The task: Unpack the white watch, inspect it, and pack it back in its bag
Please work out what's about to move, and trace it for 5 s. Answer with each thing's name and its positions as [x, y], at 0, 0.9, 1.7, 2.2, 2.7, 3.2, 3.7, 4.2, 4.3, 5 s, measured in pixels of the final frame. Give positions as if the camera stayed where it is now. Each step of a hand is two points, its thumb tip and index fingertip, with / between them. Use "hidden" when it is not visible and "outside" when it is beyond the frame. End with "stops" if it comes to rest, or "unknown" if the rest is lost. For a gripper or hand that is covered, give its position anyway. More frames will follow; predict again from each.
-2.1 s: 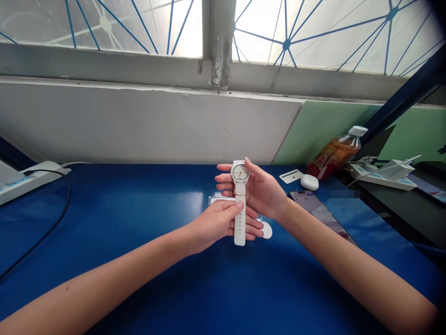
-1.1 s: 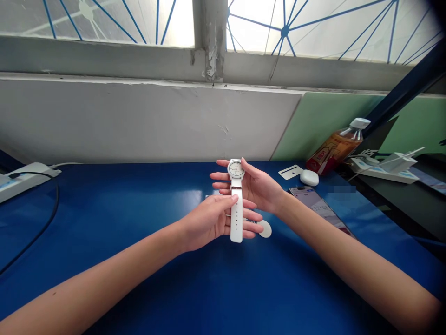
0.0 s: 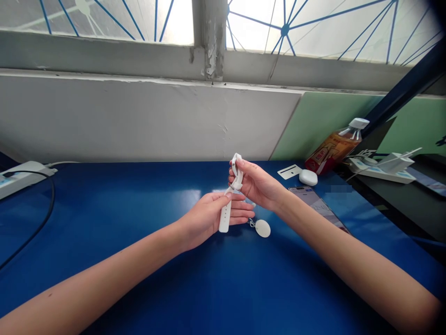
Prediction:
white wristwatch: [233, 184] [238, 187] [243, 179] [255, 159] [237, 178] [234, 181] stops
left hand: [236, 191]/[247, 199] [246, 203]/[258, 213] [242, 198]/[259, 215] [245, 222]/[261, 201] [243, 195]/[247, 192] [246, 197]/[245, 204] [245, 197]/[247, 203] [247, 199]/[249, 202] [247, 198]/[250, 202] [247, 199]/[254, 210]
right hand: [235, 160]/[230, 164] [231, 172]/[219, 164] [249, 149]/[225, 156] [263, 138]/[261, 140] [240, 156]/[240, 164] [234, 163]/[235, 169] [234, 163]/[234, 170] [232, 165]/[231, 171] [231, 166]/[231, 171] [228, 170]/[214, 178]

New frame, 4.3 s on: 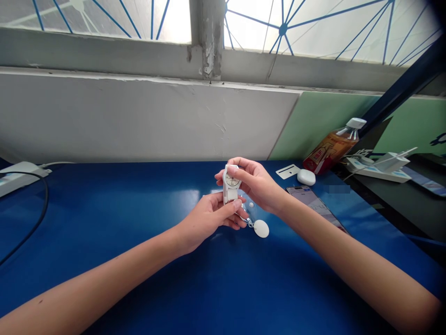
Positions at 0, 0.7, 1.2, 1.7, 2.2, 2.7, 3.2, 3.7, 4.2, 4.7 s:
white wristwatch: [232, 182] [233, 185] [233, 186] [234, 180] [249, 209] [260, 200] [253, 207] [250, 209] hidden hidden
clear plastic watch bag with round tag: [241, 212] [241, 212] [241, 212] [241, 212] [237, 218] [232, 210] stops
left hand: [245, 198]/[248, 202] [245, 199]/[253, 211] [244, 199]/[251, 212] [238, 190]/[244, 192] [239, 216]/[246, 207] [236, 224]/[235, 199] [238, 223]/[238, 199] [237, 224]/[238, 201] stops
right hand: [229, 167]/[229, 171] [226, 170]/[212, 178] [228, 170]/[212, 173] [235, 162]/[219, 165] [257, 207]/[247, 201] [270, 198]/[263, 192] [260, 205]/[254, 202] [262, 214]/[254, 211] [267, 213]/[256, 200] [258, 224]/[244, 205]

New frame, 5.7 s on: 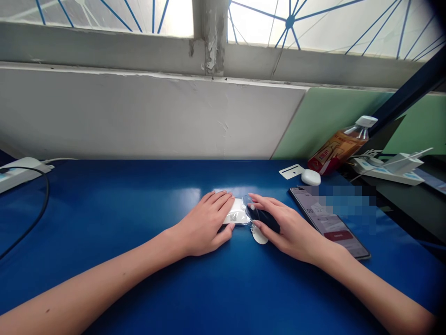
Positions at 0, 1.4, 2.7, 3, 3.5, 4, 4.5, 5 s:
right hand: [258, 222]/[248, 198] [255, 227]/[243, 209] [257, 230]/[244, 209] [256, 229]/[245, 209] [256, 230]/[245, 209] [255, 228]/[243, 210] [256, 222]/[241, 208] [258, 214]/[247, 211]

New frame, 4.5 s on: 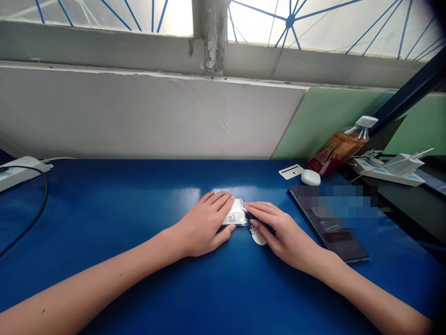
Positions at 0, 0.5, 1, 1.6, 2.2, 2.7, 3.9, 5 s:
white wristwatch: hidden hidden hidden hidden hidden [259, 211] [238, 212] [239, 210]
clear plastic watch bag with round tag: [233, 212] [239, 218] [240, 219] [241, 220] [247, 221] [257, 217] [239, 218] [239, 217]
left hand: [235, 227]/[238, 200] [239, 236]/[242, 207] [241, 238]/[245, 209] [241, 236]/[246, 210] [240, 236]/[251, 207] [231, 232]/[239, 187] [235, 247]/[233, 194] [232, 239]/[233, 190]
right hand: [255, 223]/[240, 208] [257, 215]/[247, 212] [253, 219]/[248, 215] [254, 234]/[240, 215] [265, 214]/[252, 207] [272, 195]/[269, 201] [250, 239]/[245, 192] [251, 240]/[245, 193]

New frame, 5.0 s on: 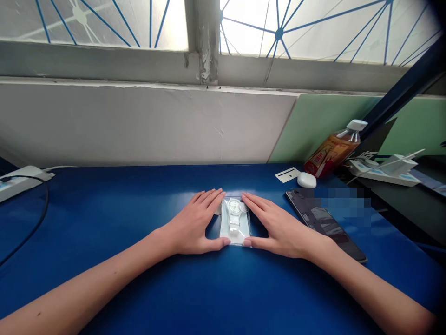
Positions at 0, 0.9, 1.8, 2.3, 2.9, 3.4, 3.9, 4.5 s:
clear plastic watch bag with round tag: [235, 221] [234, 217] [233, 218] [233, 218] [235, 211] [234, 210] [234, 216] [233, 215]
left hand: [229, 244]/[229, 195] [228, 234]/[224, 199] [225, 241]/[224, 200] [224, 241]/[225, 200] [222, 226]/[226, 202] [219, 224]/[226, 192] [223, 231]/[227, 201] [225, 234]/[226, 202]
right hand: [247, 244]/[241, 198] [254, 229]/[243, 198] [258, 238]/[247, 196] [258, 241]/[247, 196] [257, 216]/[245, 210] [256, 212]/[249, 189] [255, 234]/[247, 197] [250, 225]/[243, 199]

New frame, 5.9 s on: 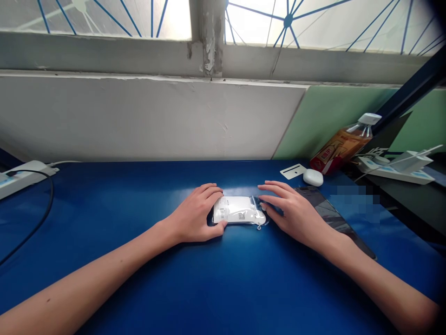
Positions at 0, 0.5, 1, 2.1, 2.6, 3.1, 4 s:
right hand: [264, 204]/[257, 201] [261, 211]/[251, 191] [259, 213]/[250, 204] [253, 220]/[247, 212] [256, 217]/[248, 209] [255, 219]/[247, 207] [258, 214]/[253, 208]

